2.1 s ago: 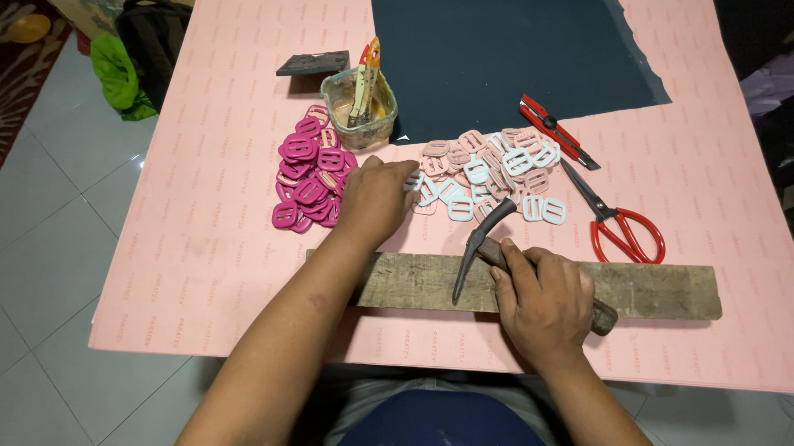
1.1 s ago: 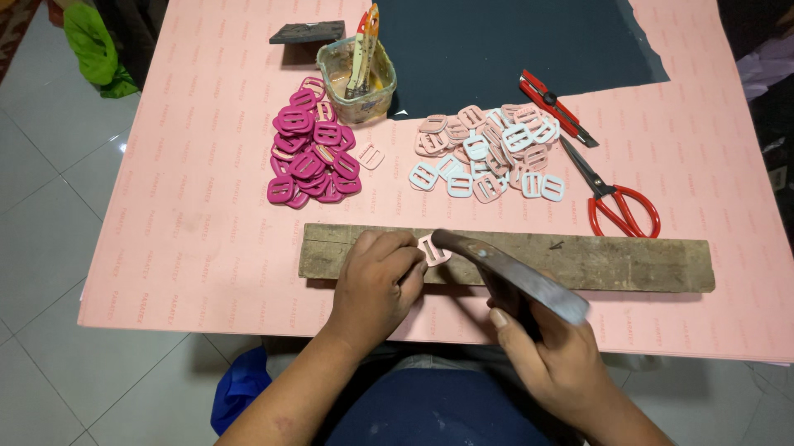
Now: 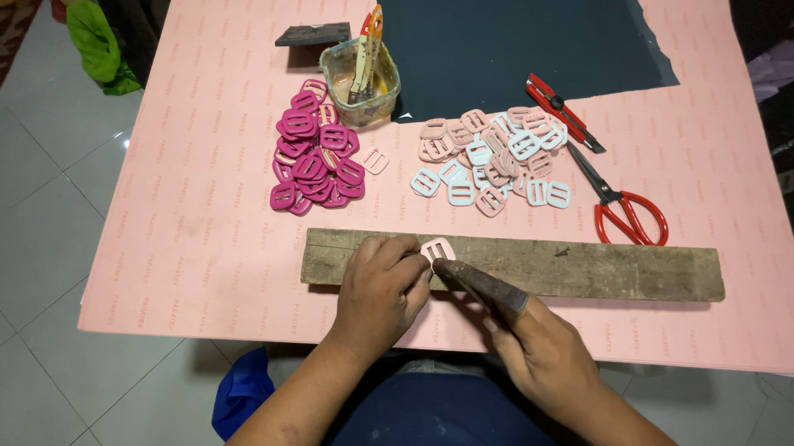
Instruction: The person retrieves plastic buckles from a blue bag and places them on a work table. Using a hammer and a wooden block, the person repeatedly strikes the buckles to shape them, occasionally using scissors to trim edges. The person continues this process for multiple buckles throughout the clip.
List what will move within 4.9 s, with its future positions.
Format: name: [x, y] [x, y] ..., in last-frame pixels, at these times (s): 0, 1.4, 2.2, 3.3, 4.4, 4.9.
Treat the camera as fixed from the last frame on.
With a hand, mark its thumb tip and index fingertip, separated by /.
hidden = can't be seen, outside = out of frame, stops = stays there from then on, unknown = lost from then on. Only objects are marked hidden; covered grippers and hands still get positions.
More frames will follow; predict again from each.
hammer with dark wooden handle: [494, 301] [495, 299] [543, 255] [539, 271] [541, 295] [515, 297]
pale pink plastic buckle: [438, 253] [443, 258] [397, 162] stops
left hand: [427, 276]/[424, 264] [418, 287]/[409, 261] [411, 183]/[386, 164] [442, 265]/[431, 257] [445, 281]/[437, 273] [435, 279]/[428, 257]
right hand: [495, 331]/[487, 282] [492, 327]/[480, 285] [538, 274]/[547, 234] [531, 299]/[534, 274] [538, 316]/[539, 276] [517, 320]/[515, 285]

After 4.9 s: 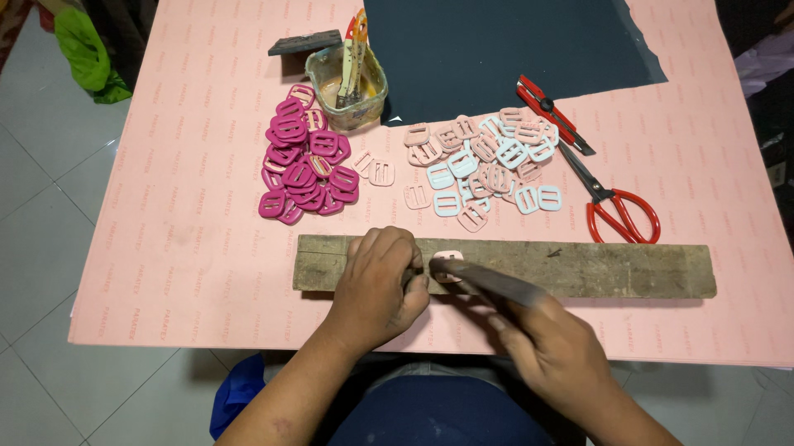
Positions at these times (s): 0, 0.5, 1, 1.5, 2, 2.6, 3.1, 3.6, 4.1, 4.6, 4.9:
hammer with dark wooden handle: [502, 299] [531, 242] [532, 237] [528, 238] [530, 245] [513, 281] [535, 300] [546, 321] [501, 298] [513, 319] [511, 301]
pale pink plastic buckle: [448, 264] [429, 222] hidden hidden hidden hidden hidden hidden hidden hidden hidden
pale pink plastic buckle: hidden hidden hidden [421, 135] [436, 152] [483, 322] [479, 313] [451, 274] stops
left hand: [423, 283]/[416, 261] [437, 240]/[427, 212] [411, 206]/[414, 186] [414, 139]/[418, 127] [432, 159]/[429, 150] [481, 323]/[484, 310] [463, 311]/[463, 301] [437, 291]/[430, 278] stops
right hand: [505, 322]/[503, 287] [530, 269]/[538, 224] [530, 263]/[537, 218] [528, 265]/[535, 220] [528, 270]/[538, 227] [487, 319]/[498, 293] [500, 336]/[508, 303] [520, 333]/[523, 292] [506, 335]/[497, 289] [525, 346]/[520, 305] [520, 334]/[508, 295]

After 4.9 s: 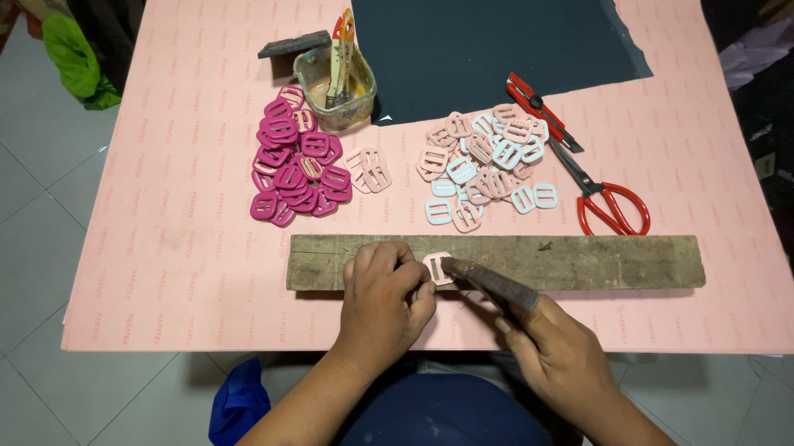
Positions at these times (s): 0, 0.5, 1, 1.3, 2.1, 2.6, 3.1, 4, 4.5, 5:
hammer with dark wooden handle: [502, 297] [484, 289] [516, 257] [473, 204] [485, 235] [507, 217] [530, 171] [450, 195] [429, 223] [484, 263]
pale pink plastic buckle: [438, 268] [440, 269] [438, 268] [438, 268] [438, 268] [438, 268] [373, 160] hidden hidden hidden
pale pink plastic buckle: hidden hidden hidden hidden hidden hidden hidden [358, 259] [393, 283] [431, 284]
left hand: [428, 290]/[423, 281] [425, 289]/[422, 279] [441, 295]/[426, 248] [426, 295]/[412, 231] [429, 286]/[400, 228] [435, 283]/[427, 235] [389, 177]/[367, 139] [349, 244]/[342, 237] [394, 257]/[393, 251] [430, 273]/[421, 261]
right hand: [512, 329]/[499, 291] [492, 318]/[490, 290] [498, 283]/[510, 240] [461, 223]/[470, 196] [478, 258]/[503, 231] [493, 231]/[512, 208] [502, 187]/[506, 172] [456, 218]/[454, 183] [442, 258]/[438, 201] [501, 311]/[511, 256]

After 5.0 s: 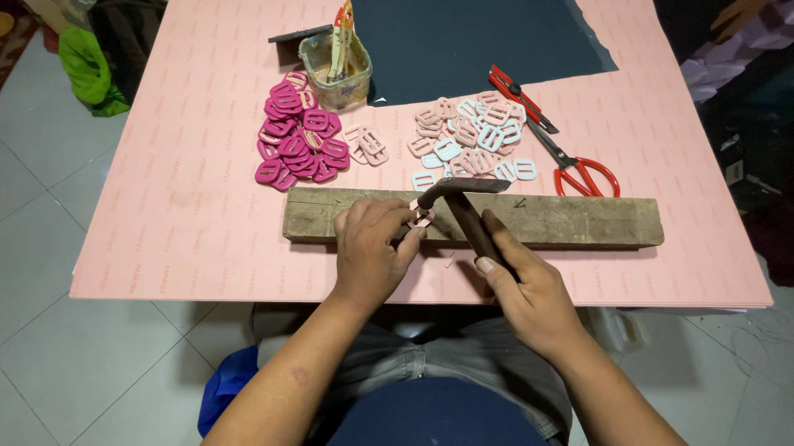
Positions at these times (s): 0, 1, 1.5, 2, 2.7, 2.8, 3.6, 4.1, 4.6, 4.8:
hammer with dark wooden handle: [469, 221] [604, 214] [595, 239] [599, 242] [602, 205] [597, 191] [480, 154] [466, 171] [473, 164] [500, 134]
long wooden block: [473, 219] [473, 219] [473, 219] [473, 219] [483, 191] [484, 182] [481, 142] stops
pile of pale pink and white buckles: [471, 140] [476, 133] [482, 104] [483, 98] [480, 74] stops
pale pink plastic buckle: [419, 214] [438, 162] [438, 162] [438, 162] [438, 162] [438, 162] [432, 136] [425, 143] [427, 150] [429, 150]
red utility knife: [521, 98] [521, 98] [549, 76] [549, 67] stops
left hand: [421, 233]/[413, 220] [447, 195]/[476, 151] [479, 158]/[500, 125] [501, 174]/[529, 157] [373, 247]/[361, 179] [376, 240]/[364, 173] [428, 177]/[410, 148] [429, 172]/[404, 143] [429, 172]/[398, 130] [433, 168]/[432, 136]
right hand: [485, 263]/[493, 213] [574, 239]/[594, 236] [572, 255]/[589, 256] [571, 258]/[584, 260] [576, 210]/[588, 205] [576, 198]/[587, 194] [487, 185]/[498, 146] [475, 195]/[480, 153] [480, 189]/[491, 149] [503, 159]/[519, 130]

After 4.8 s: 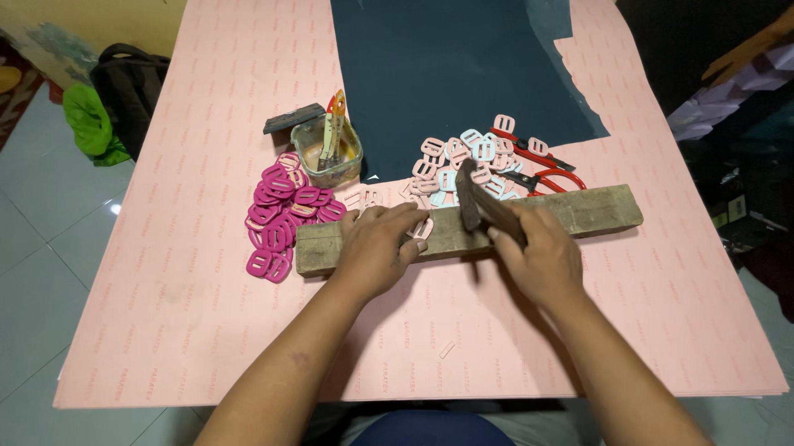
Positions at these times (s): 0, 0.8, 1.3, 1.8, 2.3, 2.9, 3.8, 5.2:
hammer with dark wooden handle: [491, 209] [492, 183] [494, 181] [498, 201] [450, 233] [451, 251] [454, 233] [523, 182]
pale pink plastic buckle: hidden hidden [425, 178] [414, 226] [413, 231] [410, 228] [415, 229] [386, 198]
left hand: [425, 246]/[423, 214] [419, 161]/[424, 149] [435, 190]/[429, 158] [413, 222]/[407, 207] [416, 239]/[401, 220] [391, 232]/[400, 215] [404, 234]/[399, 218] [397, 206]/[378, 188]
right hand: [495, 234]/[510, 205] [502, 208]/[520, 184] [502, 206]/[520, 182] [496, 219]/[507, 194] [460, 261]/[465, 221] [463, 275]/[467, 237] [468, 255]/[475, 219] [522, 205]/[516, 210]

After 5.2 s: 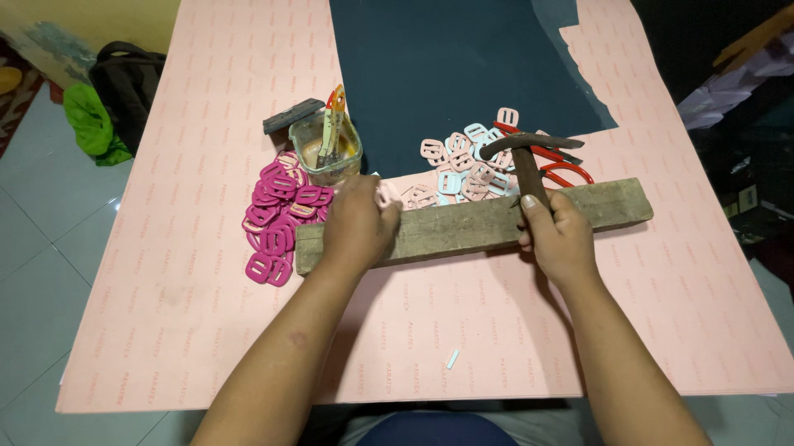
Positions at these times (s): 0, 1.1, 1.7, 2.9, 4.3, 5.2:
hammer with dark wooden handle: [528, 176] [532, 183] [468, 260] [476, 242] [449, 248] [435, 230]
pale pink plastic buckle: hidden [454, 181] [446, 293] [406, 225] stops
left hand: [399, 203]/[379, 184] [453, 190]/[454, 188] [449, 300]/[453, 292] [403, 229]/[394, 224] [391, 238]/[391, 238] [389, 241]/[386, 240]
right hand: [527, 200]/[521, 205] [515, 209]/[521, 212] [453, 299]/[458, 282] [480, 278]/[485, 244] [466, 282]/[466, 234] [446, 264]/[448, 215]

